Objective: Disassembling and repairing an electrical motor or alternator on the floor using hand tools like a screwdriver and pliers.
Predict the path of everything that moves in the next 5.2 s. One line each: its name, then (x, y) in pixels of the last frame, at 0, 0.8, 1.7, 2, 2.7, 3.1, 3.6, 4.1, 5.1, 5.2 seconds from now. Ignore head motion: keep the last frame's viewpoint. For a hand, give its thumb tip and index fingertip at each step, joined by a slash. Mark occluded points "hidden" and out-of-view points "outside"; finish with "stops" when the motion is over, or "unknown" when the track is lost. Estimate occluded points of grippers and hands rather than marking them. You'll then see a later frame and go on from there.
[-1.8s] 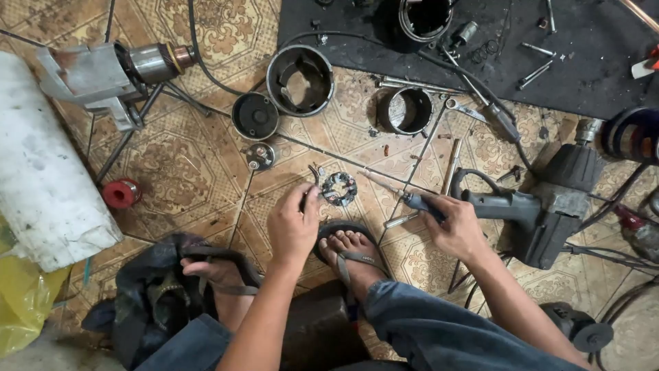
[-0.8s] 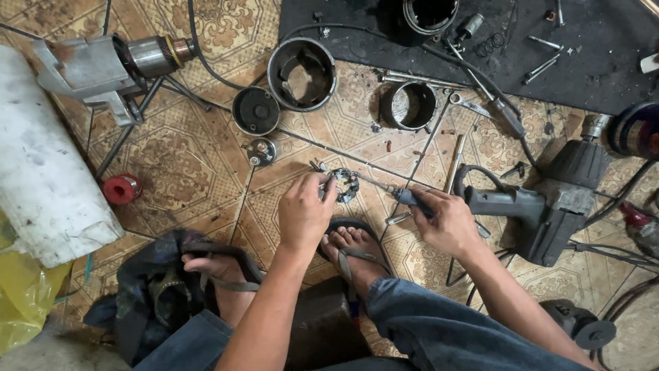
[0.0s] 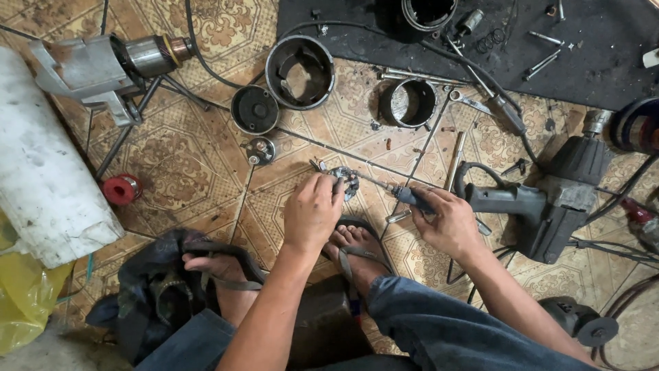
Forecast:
left hand: (340, 183)/(334, 186) (342, 182)/(337, 185) (342, 182)/(336, 185) (331, 184)/(326, 183) (337, 196)/(331, 180) (345, 204)/(331, 176) (345, 204)/(330, 177) (344, 204)/(331, 176) (328, 192)/(322, 184) (325, 190)/(322, 184)

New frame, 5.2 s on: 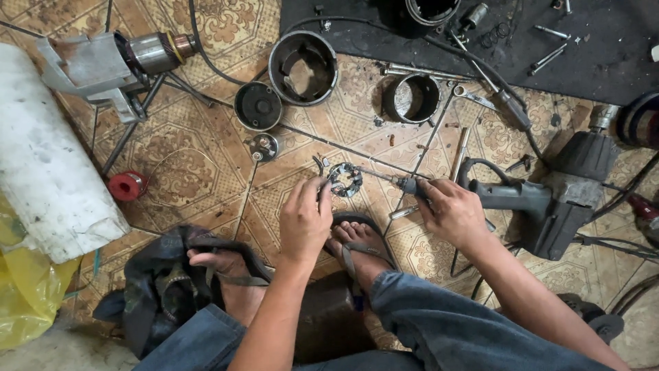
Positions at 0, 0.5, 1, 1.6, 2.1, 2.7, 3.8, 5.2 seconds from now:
left hand: (329, 186)/(325, 180) (343, 158)/(338, 158) (346, 158)/(341, 157) (344, 159)/(339, 161) (346, 159)/(341, 160) (346, 160)/(341, 161) (347, 161)/(340, 164) (325, 193)/(321, 190)

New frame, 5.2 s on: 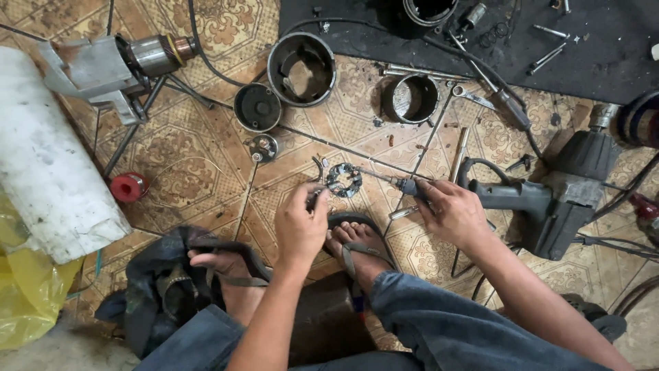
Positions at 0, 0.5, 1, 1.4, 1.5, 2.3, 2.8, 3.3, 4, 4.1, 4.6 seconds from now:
dark metal scissors: hidden hidden hidden hidden hidden hidden hidden hidden (315, 243) (316, 241) (290, 220)
left hand: (326, 192)/(322, 189) (345, 180)/(346, 179) (345, 181)/(345, 179) (346, 180)/(347, 178) (346, 181)/(346, 178) (349, 179)/(349, 178) (349, 178)/(350, 178) (348, 176)/(349, 176) (309, 260)/(307, 230) (309, 261)/(307, 230) (278, 240)/(274, 225)

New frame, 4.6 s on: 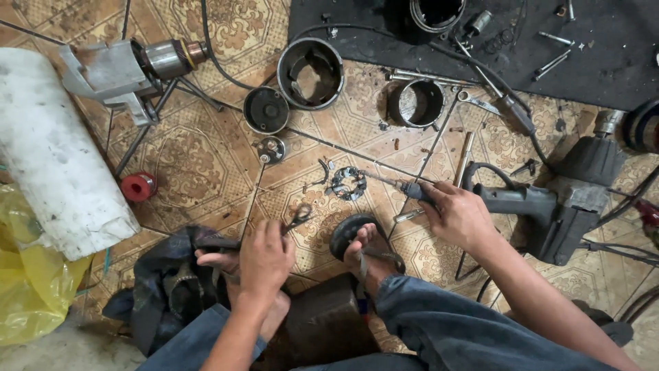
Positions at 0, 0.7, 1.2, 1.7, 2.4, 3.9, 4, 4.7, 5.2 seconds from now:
dark metal scissors: (295, 221) (299, 194) (333, 170) (345, 171) (349, 178) (343, 174) stops
left hand: (282, 240)/(279, 225) (318, 206)/(312, 199) (341, 174)/(349, 171) (349, 174)/(356, 170) (348, 178)/(359, 169) (344, 183)/(352, 175) stops

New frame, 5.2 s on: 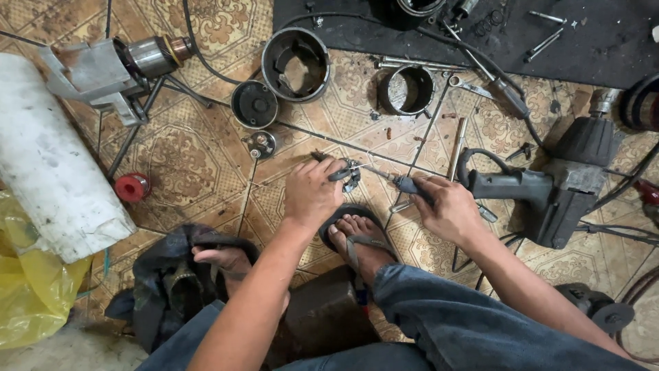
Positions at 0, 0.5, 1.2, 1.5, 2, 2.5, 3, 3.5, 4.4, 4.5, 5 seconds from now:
right hand: (417, 201)/(414, 184) (411, 205)/(409, 190) (411, 206)/(414, 184) (414, 204)/(417, 183) (408, 206)/(411, 185) (407, 208)/(409, 187) (407, 211)/(408, 189) (414, 198)/(413, 179) stops

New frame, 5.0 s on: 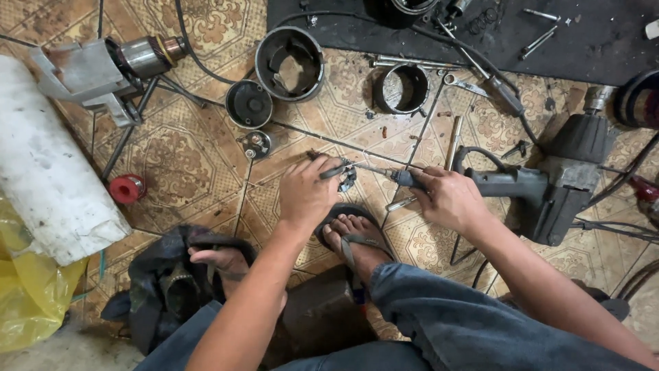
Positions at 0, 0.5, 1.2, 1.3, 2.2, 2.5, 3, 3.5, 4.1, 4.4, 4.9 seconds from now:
screwdriver with blue-black handle: (403, 176) (401, 183) (400, 181) (399, 182) (400, 183) (401, 183) (401, 181) (401, 182) (398, 189) stops
right hand: (415, 195)/(413, 176) (416, 199)/(416, 194) (411, 197)/(410, 190) (412, 198)/(412, 191) (408, 195)/(408, 191) (409, 196)/(408, 191) (413, 194)/(409, 185) (414, 197)/(410, 182) (408, 208)/(406, 193) stops

